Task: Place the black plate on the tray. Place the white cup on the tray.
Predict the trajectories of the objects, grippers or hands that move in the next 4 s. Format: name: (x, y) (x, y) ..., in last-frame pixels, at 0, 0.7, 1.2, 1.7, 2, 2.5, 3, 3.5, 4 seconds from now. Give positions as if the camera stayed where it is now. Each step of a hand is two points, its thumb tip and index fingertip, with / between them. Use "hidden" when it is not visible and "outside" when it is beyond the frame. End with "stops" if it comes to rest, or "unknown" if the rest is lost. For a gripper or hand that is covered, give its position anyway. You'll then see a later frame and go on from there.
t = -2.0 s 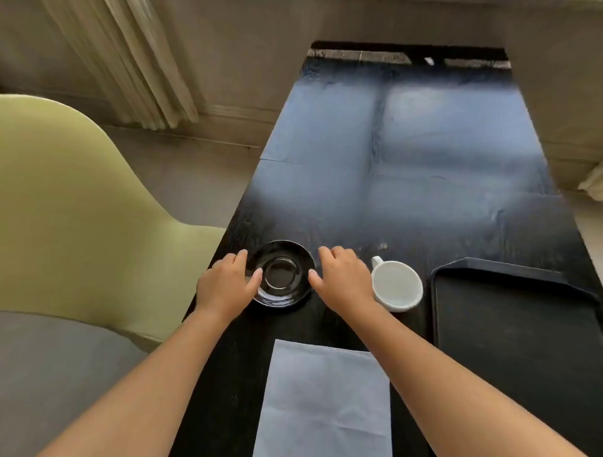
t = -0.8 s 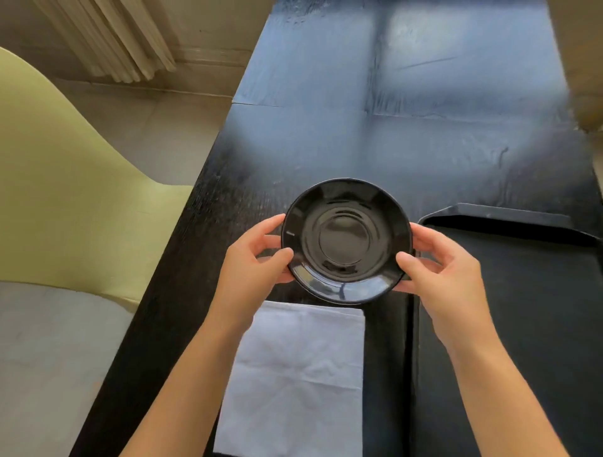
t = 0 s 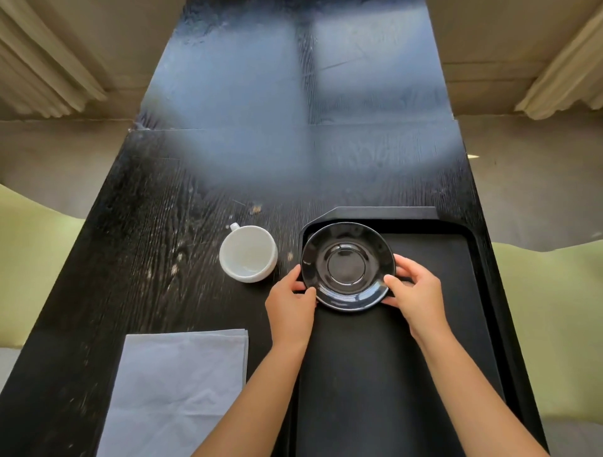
white cup: (248, 253) (248, 253) (248, 254) (282, 330) (319, 435) (328, 452) stops
white napkin: (174, 400) (174, 400) (174, 400) (174, 400) (174, 400) (174, 400) (174, 400) (174, 400) (188, 406)
left hand: (313, 287)/(300, 260) (269, 295)/(267, 273) (233, 286)/(233, 279) (267, 365)/(262, 359) outside outside outside outside/(132, 443) outside
right hand: (387, 280)/(387, 255) (350, 273)/(352, 245) (284, 278)/(281, 275) (309, 366)/(315, 357) outside/(349, 456) outside outside outside/(210, 434) outside

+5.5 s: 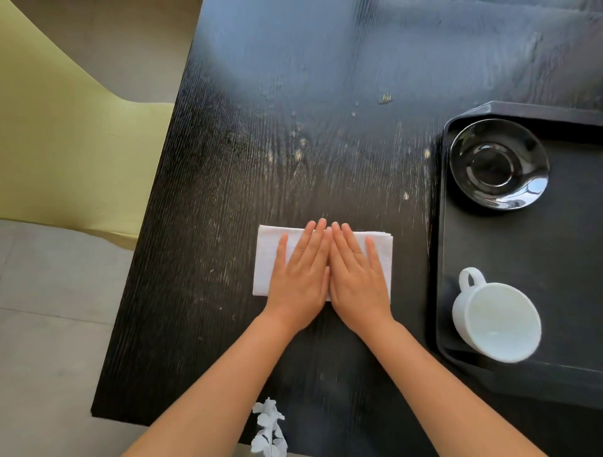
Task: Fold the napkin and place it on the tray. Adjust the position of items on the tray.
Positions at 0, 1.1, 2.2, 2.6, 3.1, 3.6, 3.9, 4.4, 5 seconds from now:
black plate: (498, 164) (498, 164) (498, 164) (498, 164) (498, 164) (498, 164) (498, 164) (499, 167) (514, 183)
white napkin: (323, 264) (327, 266) outside outside (587, 259) (588, 257) outside stops
left hand: (321, 263)/(319, 229) (265, 256)/(256, 245) (562, 168)/(583, 185) outside (587, 268)/outside (598, 276)/outside (542, 225)/(571, 184) (473, 225)/(489, 190) (489, 236)/(497, 203)
right hand: (334, 264)/(334, 230) (383, 265)/(391, 247) outside outside (584, 327)/(602, 298) (581, 325)/(595, 299) (571, 255)/(581, 219) (520, 223)/(513, 198) (528, 241)/(524, 211)

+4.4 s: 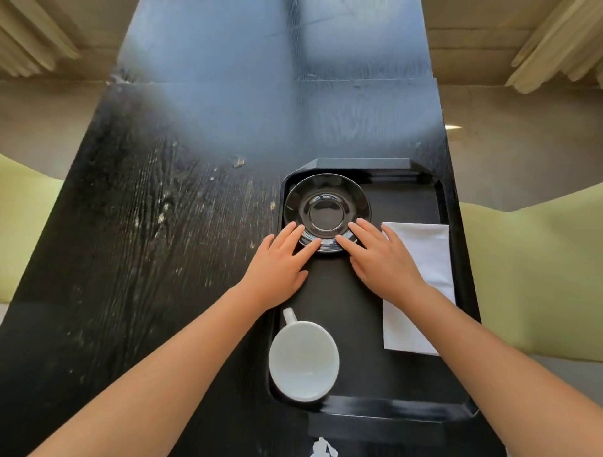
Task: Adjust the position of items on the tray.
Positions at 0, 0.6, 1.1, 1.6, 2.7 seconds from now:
black plate: (326, 212) (333, 226) stops
white cup: (303, 360) (303, 360) (303, 358) (321, 332) (341, 317)
left hand: (308, 267)/(318, 233) (314, 276)/(322, 245) (303, 408)/(299, 386) (300, 362)/(299, 357) (358, 298)/(360, 272)
right hand: (358, 259)/(346, 238) (361, 276)/(350, 249) (336, 369)/(332, 368) (346, 351)/(354, 357) (403, 328)/(405, 302)

